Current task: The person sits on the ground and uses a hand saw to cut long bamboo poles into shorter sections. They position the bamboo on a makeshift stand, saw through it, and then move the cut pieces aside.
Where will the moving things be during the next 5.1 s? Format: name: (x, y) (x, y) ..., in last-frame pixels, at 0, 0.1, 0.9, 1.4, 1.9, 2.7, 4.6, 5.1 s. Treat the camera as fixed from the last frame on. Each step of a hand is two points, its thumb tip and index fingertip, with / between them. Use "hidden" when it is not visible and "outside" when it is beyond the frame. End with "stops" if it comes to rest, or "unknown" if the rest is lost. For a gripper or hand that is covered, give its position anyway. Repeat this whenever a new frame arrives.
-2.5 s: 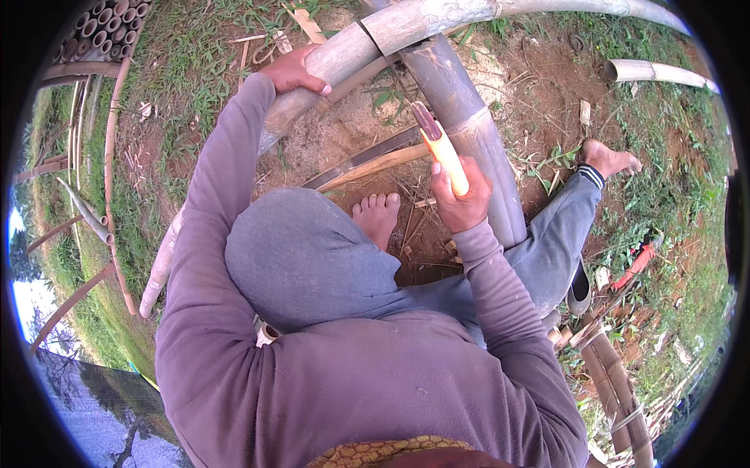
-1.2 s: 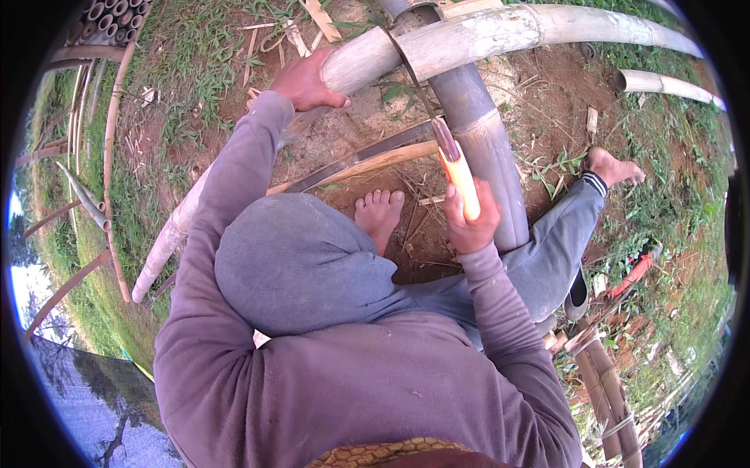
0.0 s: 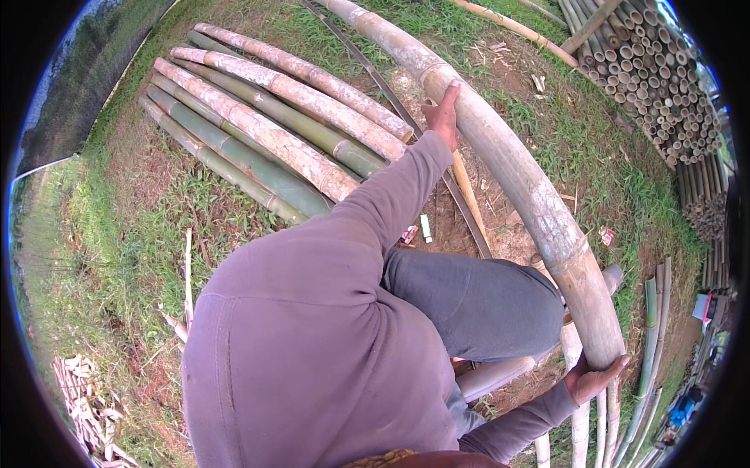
short pale bamboo section: (478, 126) (477, 126) (378, 106) (321, 127) (326, 126) (260, 100) (683, 359) (683, 359)
left hand: (451, 82)/(441, 89) (444, 82)/(456, 90) (374, 84)/(376, 95) (351, 105)/(328, 87) (465, 217)/(473, 204) (355, 154)/(361, 127) (502, 443)/(486, 460) (496, 453)/outside
right hand: (629, 358)/(621, 341) (627, 359)/(619, 341) (601, 260)/(582, 257) (520, 197)/(529, 185) (514, 360)/(513, 356) (470, 369)/(472, 370) unknown

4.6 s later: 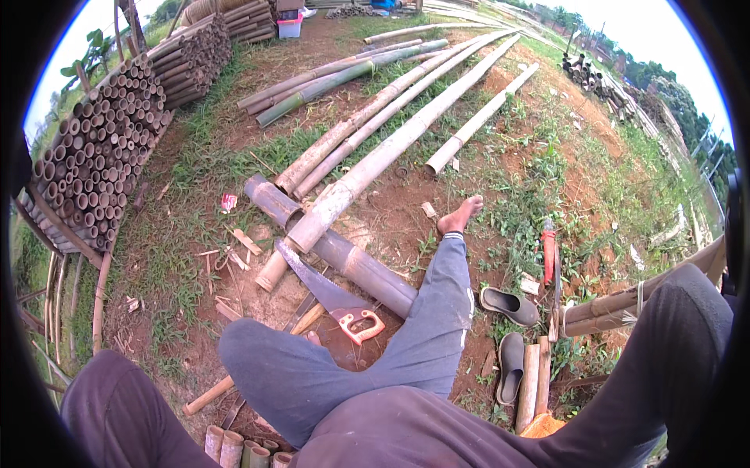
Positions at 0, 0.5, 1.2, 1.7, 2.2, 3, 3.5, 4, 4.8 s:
left hand: (453, 210)/(478, 212) (456, 235)/(480, 218) (146, 341)/(132, 339) (250, 360)/(243, 353) (249, 335)/(246, 327) (290, 322)/(289, 294) (284, 312)/(281, 284) stops

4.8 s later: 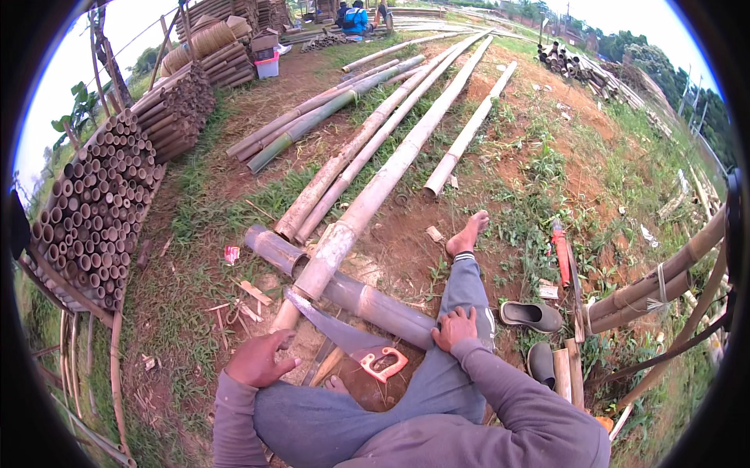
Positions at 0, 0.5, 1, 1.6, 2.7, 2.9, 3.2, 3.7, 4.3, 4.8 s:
left hand: (299, 363)/(291, 335) (298, 362)/(290, 333) (296, 362)/(289, 332) (294, 363)/(287, 331) (290, 351)/(287, 331) (325, 368)/(320, 355) (262, 346)/(326, 309) outside/(382, 432) outside outside

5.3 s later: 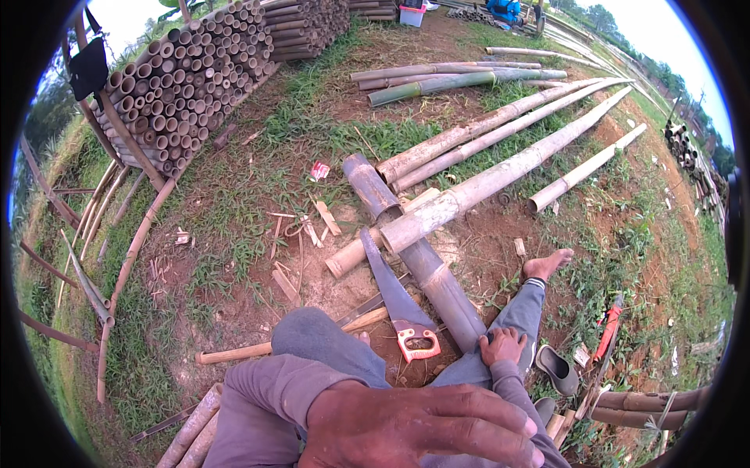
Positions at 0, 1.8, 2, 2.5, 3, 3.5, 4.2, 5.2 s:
left hand: outside outside outside outside outside outside outside (294, 323)/(288, 312)

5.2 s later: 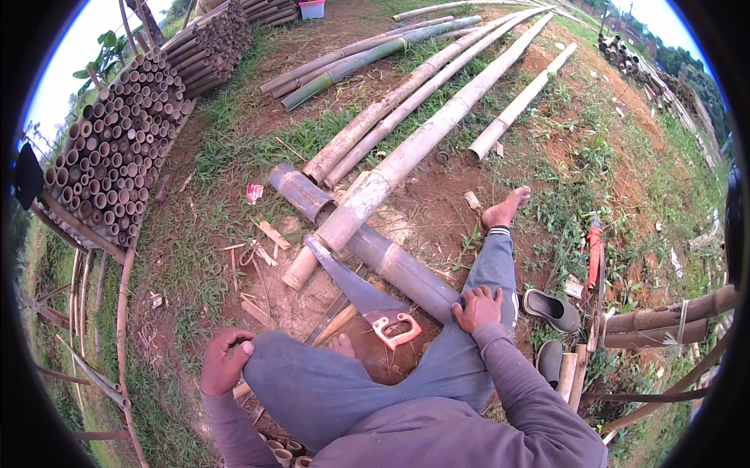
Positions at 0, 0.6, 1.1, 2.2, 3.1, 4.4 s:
hand saw with orange handle: (368, 300) (368, 300) (368, 300) (368, 300) (388, 307) (376, 329)
long pale bamboo pole: (428, 136) (438, 129) (449, 127) (335, 205) (319, 236) (319, 236)
long thin flat bamboo strip: (322, 324) (322, 324) (322, 324) (322, 324) (260, 381) (235, 387)
left hand: (257, 349)/(251, 340) (357, 238)/(341, 196) (354, 253)/(339, 208) (206, 381)/(186, 345) (275, 375)/(266, 363) (272, 338)/(271, 323)
right hand: (456, 306)/(467, 295) (453, 307)/(464, 297) (454, 307)/(465, 300) (270, 350)/(269, 343) (405, 361)/(418, 348) (328, 283)/(315, 265)

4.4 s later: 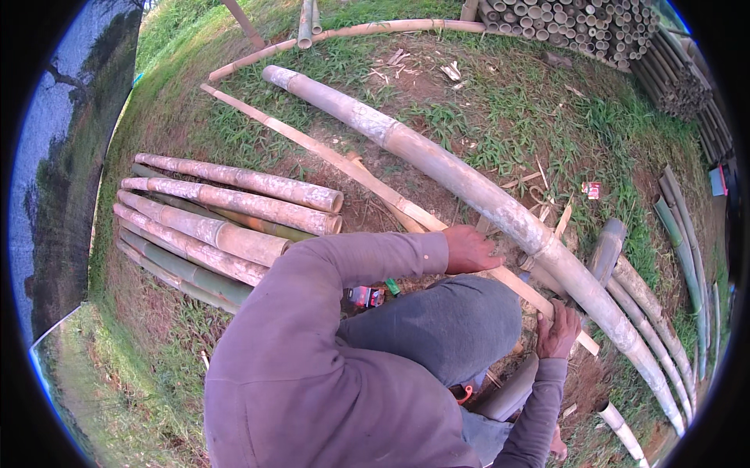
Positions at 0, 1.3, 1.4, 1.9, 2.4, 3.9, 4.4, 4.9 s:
hand saw with orange handle: (464, 391) (464, 391) (464, 391) (464, 391) (464, 391) (464, 391) (464, 391) (487, 347)
long pale bamboo pole: (527, 232) (551, 270) (546, 271) (497, 223) (528, 252) stops
long thin flat bamboo strip: (393, 197) (424, 273) (420, 276) (409, 230) (386, 210) (470, 205) (519, 238) (538, 254)
left hand: (480, 261)/(497, 258) (518, 255)/(541, 232) (513, 253)/(537, 231) (441, 198)/(470, 171) (421, 259)/(417, 230) (442, 205)/(448, 176) (487, 229)/(501, 217) (483, 218)/(496, 207)
right hand: (538, 316)/(555, 300) (504, 358)/(523, 349) (502, 365)/(521, 355) (524, 349)/(542, 339) (533, 344)/(549, 332) (529, 269)/(545, 259) (521, 271)/(541, 262) (446, 376)/(449, 375)

